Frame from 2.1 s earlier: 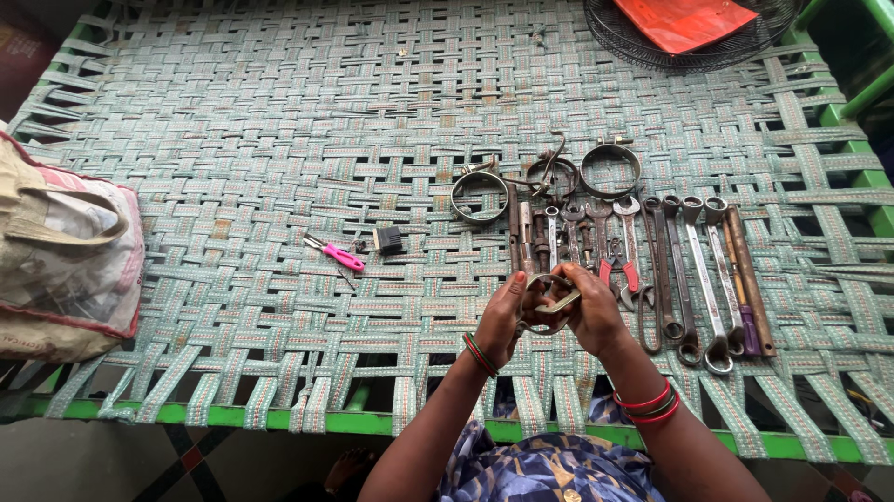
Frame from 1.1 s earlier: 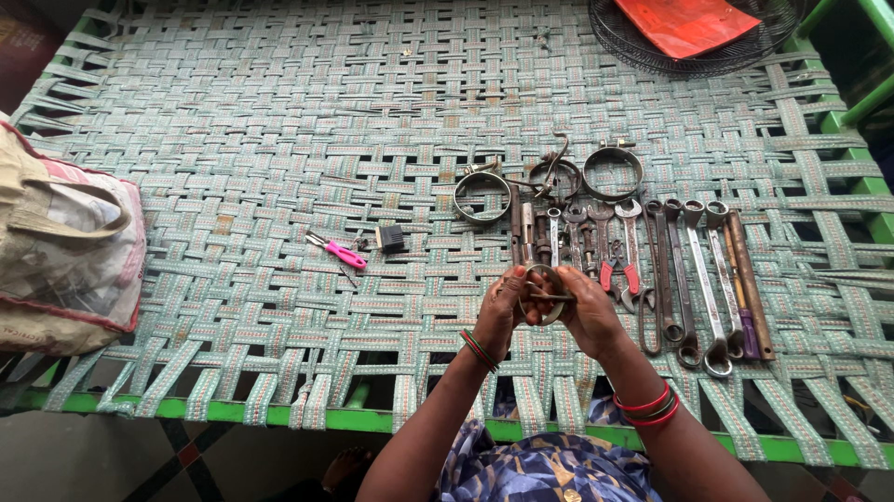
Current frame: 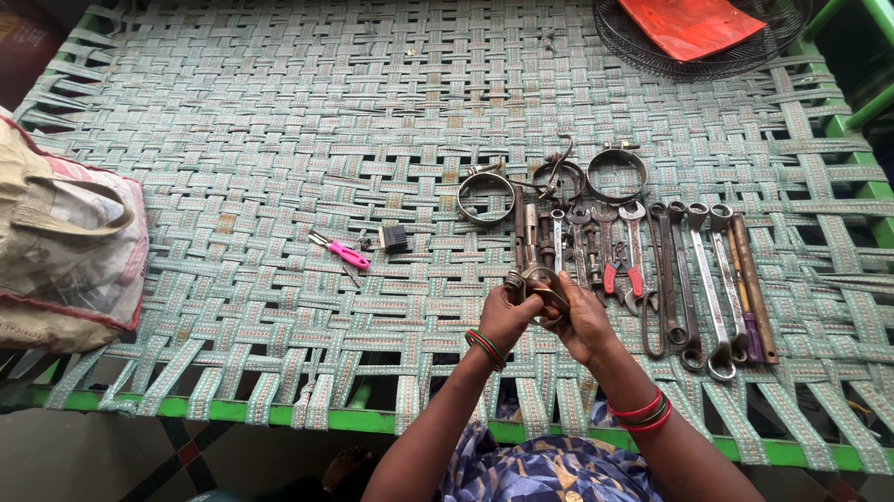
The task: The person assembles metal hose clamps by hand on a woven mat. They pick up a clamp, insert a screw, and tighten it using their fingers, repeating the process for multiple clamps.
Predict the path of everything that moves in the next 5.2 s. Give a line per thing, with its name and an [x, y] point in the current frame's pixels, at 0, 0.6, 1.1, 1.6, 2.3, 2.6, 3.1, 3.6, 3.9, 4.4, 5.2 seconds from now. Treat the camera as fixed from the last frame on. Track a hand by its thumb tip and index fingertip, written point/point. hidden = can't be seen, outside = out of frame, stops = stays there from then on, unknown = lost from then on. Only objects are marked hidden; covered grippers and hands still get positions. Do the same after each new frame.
metal hose clamp with screw: [539, 290] [540, 288] [539, 289] [530, 287] [510, 280] stops
left hand: [540, 298]/[547, 290] [540, 297]/[550, 295] [544, 297]/[548, 291] [543, 292]/[542, 273] [508, 275]/[502, 252] [506, 274]/[501, 252] [500, 271]/[500, 251] [490, 267]/[498, 244] [491, 274]/[490, 243] [491, 271]/[500, 245] [471, 261]/[497, 238]
right hand: [567, 273]/[543, 286] [573, 271]/[553, 285] [572, 273]/[554, 287] [566, 274]/[541, 280] [530, 299]/[516, 288] [525, 299]/[513, 287] [525, 305]/[514, 287] [525, 301]/[513, 289] [521, 304]/[506, 288] [527, 307]/[509, 287] [526, 305]/[505, 296]

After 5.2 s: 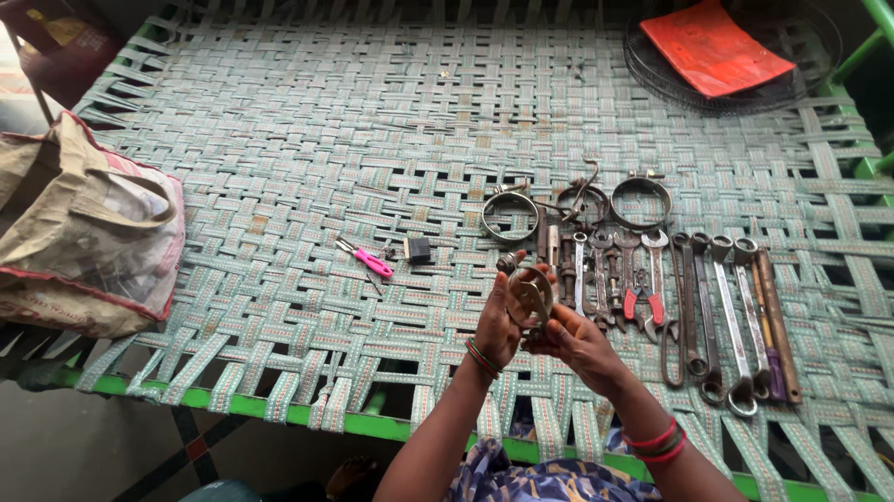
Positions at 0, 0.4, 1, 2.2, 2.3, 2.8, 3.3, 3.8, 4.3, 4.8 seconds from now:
metal hose clamp with screw: [528, 297] [530, 299] [557, 306] [553, 304] [551, 304] [557, 316] [562, 325] [563, 321] [552, 313] [559, 321]
left hand: [498, 273]/[524, 253] [497, 274]/[532, 262] [544, 287]/[570, 273] [529, 275]/[558, 275] [524, 276]/[555, 272] [536, 285]/[568, 287] [547, 287]/[582, 294] [544, 286]/[578, 294] [526, 279]/[560, 283] [544, 284]/[573, 292]
right hand: [550, 322]/[529, 312] [546, 317]/[542, 307] [555, 306]/[544, 310] [580, 302]/[573, 318] [585, 303]/[578, 317] [567, 294]/[569, 275] [573, 288]/[568, 276] [578, 283]/[570, 276] [574, 291]/[570, 279] [580, 284]/[574, 273]

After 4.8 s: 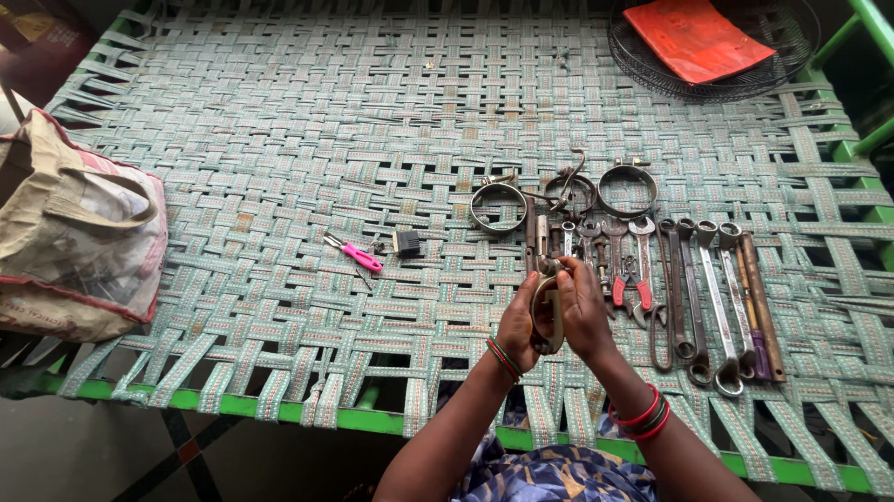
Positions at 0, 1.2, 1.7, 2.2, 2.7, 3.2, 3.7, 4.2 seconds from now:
metal hose clamp with screw: [546, 310] [529, 292] [540, 308] [538, 301] [541, 294] [538, 294] [535, 298] [522, 288]
left hand: [530, 274]/[559, 281] [507, 268]/[544, 268] [520, 276]/[555, 279] [513, 271]/[544, 275] [514, 265]/[549, 265] [520, 264]/[545, 264] [521, 268]/[545, 268] [498, 261]/[525, 258]
right hand: [566, 273]/[559, 262] [544, 302]/[541, 296] [553, 289]/[546, 286] [546, 293]/[541, 283] [564, 278]/[563, 257] [555, 273]/[549, 253] [548, 274]/[545, 256] [539, 283]/[541, 261]

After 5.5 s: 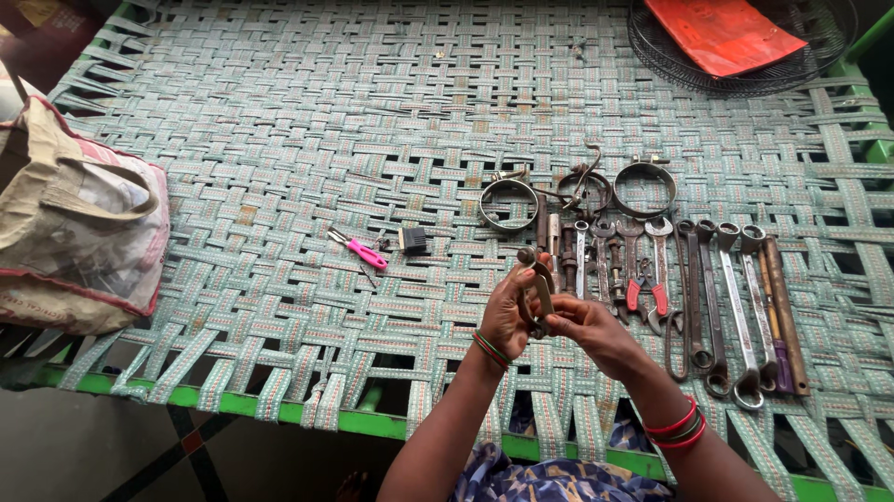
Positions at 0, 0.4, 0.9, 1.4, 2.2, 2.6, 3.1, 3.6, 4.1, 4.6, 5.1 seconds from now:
metal hose clamp with screw: [535, 296] [531, 294] [535, 294] [530, 294] [528, 297] [525, 303] [532, 293] [534, 294] [541, 295] [553, 298] [561, 306]
left hand: [527, 270]/[541, 257] [516, 267]/[539, 257] [520, 269]/[546, 264] [513, 269]/[538, 266] [513, 270]/[540, 270] [509, 273]/[540, 276] [516, 269]/[539, 264] [513, 266]/[550, 270] [516, 268]/[545, 270] [531, 269]/[571, 271] [548, 279]/[562, 279]
right hand: [547, 319]/[531, 315] [547, 326]/[534, 316] [542, 326]/[531, 318] [537, 336]/[526, 316] [532, 340]/[522, 317] [526, 346]/[515, 320] [533, 337]/[524, 313] [537, 338]/[529, 311] [548, 337]/[540, 312] [552, 345]/[550, 323] [576, 317]/[555, 312]

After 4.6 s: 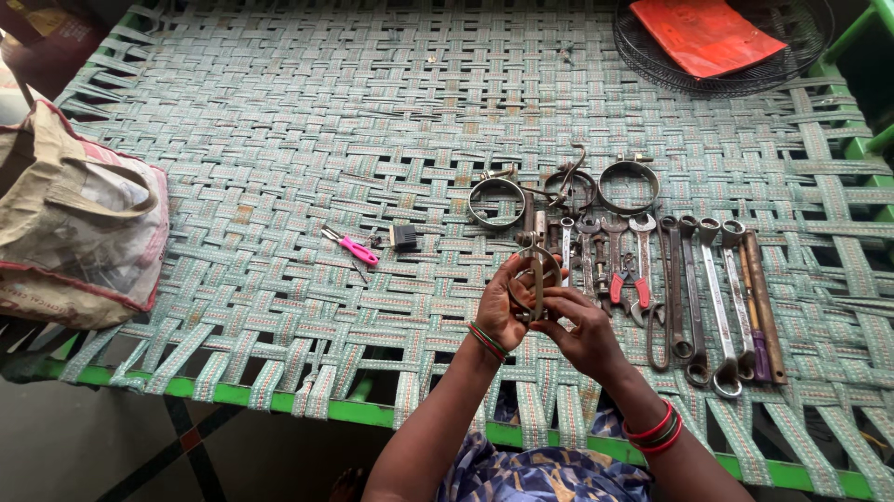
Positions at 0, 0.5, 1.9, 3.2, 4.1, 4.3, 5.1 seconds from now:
left hand: [513, 255]/[552, 258] [530, 264]/[544, 265] [546, 283]/[548, 279] [525, 280]/[556, 271] [540, 289]/[540, 267] [542, 288]/[547, 271] [543, 280]/[533, 266]
right hand: [533, 328]/[531, 306] [556, 301]/[537, 297] [559, 300]/[545, 305] [568, 293]/[558, 288] [560, 304]/[565, 271] [567, 309]/[558, 277] [562, 301]/[563, 274]

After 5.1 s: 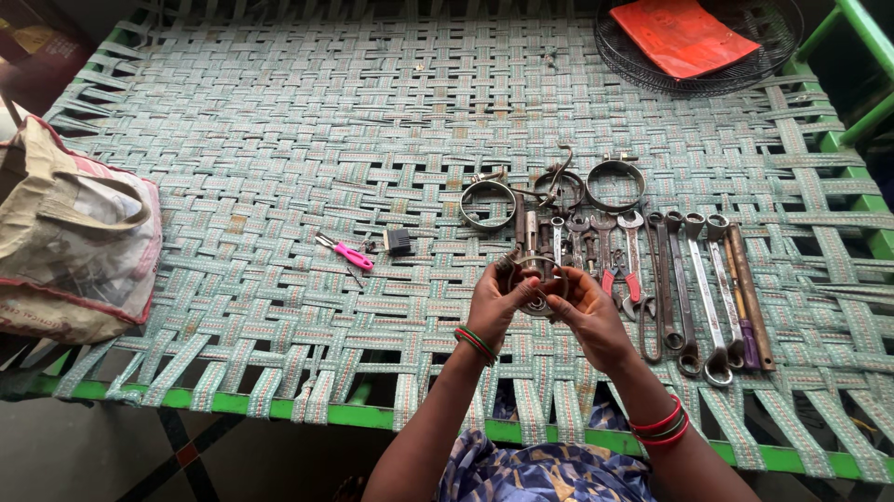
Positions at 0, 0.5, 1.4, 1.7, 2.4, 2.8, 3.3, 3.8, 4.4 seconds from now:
metal hose clamp with screw: [534, 284] [531, 285] [550, 296] [550, 299] stops
left hand: [534, 280]/[523, 266] [527, 276]/[520, 267] [524, 271]/[527, 286] [534, 278]/[522, 280] [534, 282]/[521, 279] [527, 278]/[529, 284] stops
right hand: [552, 300]/[553, 274] [549, 304]/[549, 278] [582, 274]/[564, 290] [583, 276]/[567, 297] stops

